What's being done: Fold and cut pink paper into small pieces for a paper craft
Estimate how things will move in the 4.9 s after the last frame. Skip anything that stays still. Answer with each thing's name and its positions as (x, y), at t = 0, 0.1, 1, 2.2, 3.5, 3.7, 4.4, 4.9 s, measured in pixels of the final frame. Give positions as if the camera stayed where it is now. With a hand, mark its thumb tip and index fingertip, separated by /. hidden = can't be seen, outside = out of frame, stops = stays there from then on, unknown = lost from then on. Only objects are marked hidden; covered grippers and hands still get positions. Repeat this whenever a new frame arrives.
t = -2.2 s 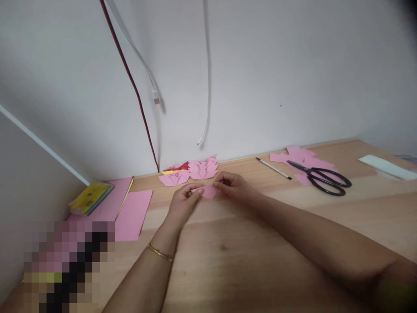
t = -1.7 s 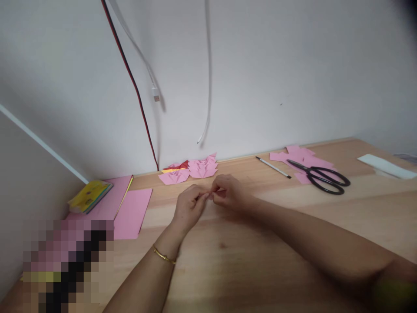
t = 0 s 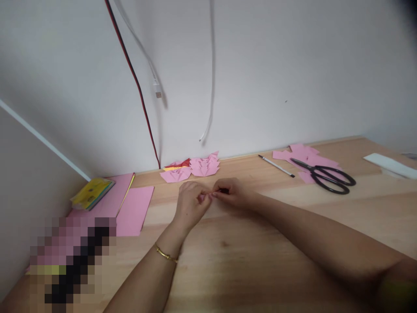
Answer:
folded pink paper piece: (212, 196) (211, 195) (206, 189) (202, 187) (199, 179) (204, 181) (207, 183) (208, 188)
right hand: (214, 194)/(216, 196) (214, 192)/(216, 196) (215, 189)/(213, 189) (213, 189)/(219, 195) (211, 194)/(216, 198) (210, 194)/(212, 197) (212, 192)/(216, 196) (213, 187)/(214, 186)

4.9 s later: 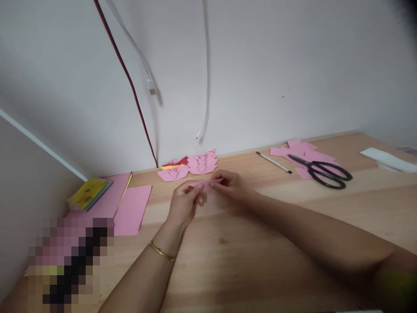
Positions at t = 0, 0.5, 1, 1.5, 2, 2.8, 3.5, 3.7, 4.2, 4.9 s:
left hand: (204, 184)/(202, 187) (209, 189)/(208, 187) (198, 183)/(196, 184) (195, 180)/(196, 185) (207, 191)/(211, 187) (198, 182)/(197, 183) (205, 186)/(205, 190) (205, 187)/(204, 192) (208, 190)/(202, 196) (206, 188)/(205, 190)
right hand: (210, 185)/(211, 183) (210, 190)/(213, 190) (221, 179)/(220, 179) (214, 181)/(216, 183) (211, 189)/(212, 191) (215, 176)/(218, 179) (209, 185)/(217, 189) (212, 182)/(216, 187) (211, 184)/(213, 187) (209, 189)/(211, 192)

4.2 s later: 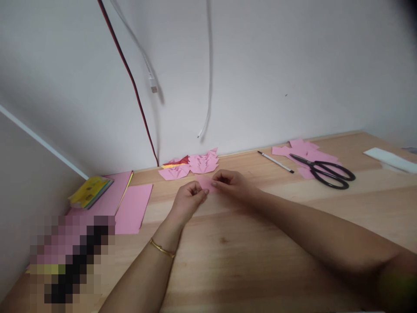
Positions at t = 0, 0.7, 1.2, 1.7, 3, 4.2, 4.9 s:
folded pink paper piece: (207, 184) (207, 193) (205, 185) (206, 185) (208, 182) (208, 183) (206, 181)
left hand: (209, 190)/(203, 195) (207, 187)/(207, 189) (198, 179)/(197, 189) (197, 179)/(200, 185) (210, 188)/(209, 189) (194, 180)/(192, 184) (206, 186)/(205, 185)
right hand: (212, 184)/(215, 186) (210, 188)/(213, 191) (215, 177)/(214, 175) (212, 184)/(212, 186) (211, 189)/(211, 187) (210, 192)/(206, 191) (214, 180)/(212, 184)

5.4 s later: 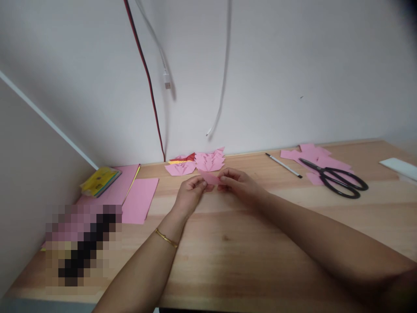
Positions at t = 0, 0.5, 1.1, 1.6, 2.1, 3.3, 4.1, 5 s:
folded pink paper piece: (210, 179) (209, 180) (212, 189) (210, 189) (211, 179) (206, 182) stops
left hand: (209, 183)/(211, 178) (201, 173)/(208, 179) (214, 187)/(212, 183) (211, 184)/(207, 176) (185, 168)/(207, 172) (213, 183)/(212, 179) stops
right hand: (220, 178)/(220, 181) (219, 181)/(219, 183) (220, 181)/(217, 180) (221, 189)/(210, 172) (223, 185)/(213, 181) (215, 186)/(216, 189) (217, 182)/(220, 189) (222, 177)/(222, 175)

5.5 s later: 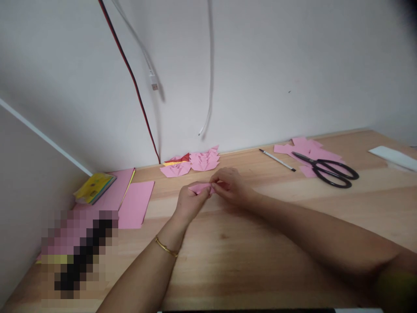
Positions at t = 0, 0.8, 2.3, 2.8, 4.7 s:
folded pink paper piece: (202, 188) (204, 181) stops

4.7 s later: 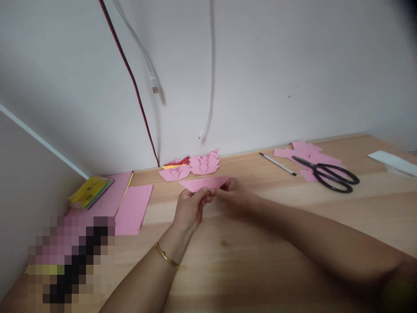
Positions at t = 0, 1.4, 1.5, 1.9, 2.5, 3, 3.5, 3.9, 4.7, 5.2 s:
left hand: (209, 188)/(207, 188) (198, 181)/(205, 187) (203, 183)/(207, 185) (207, 187)/(204, 185) (207, 187)/(207, 186) (197, 179)/(201, 182) (200, 183)/(198, 182) (202, 187)/(199, 180) (207, 189)/(201, 184) (209, 191)/(203, 185)
right hand: (209, 192)/(211, 199) (213, 182)/(211, 192) (212, 184)/(210, 191) (212, 186)/(213, 190) (211, 187)/(215, 192) (212, 181)/(214, 191) (218, 181)/(218, 179) (214, 190)/(207, 180) (210, 193)/(207, 193) (209, 194)/(207, 193)

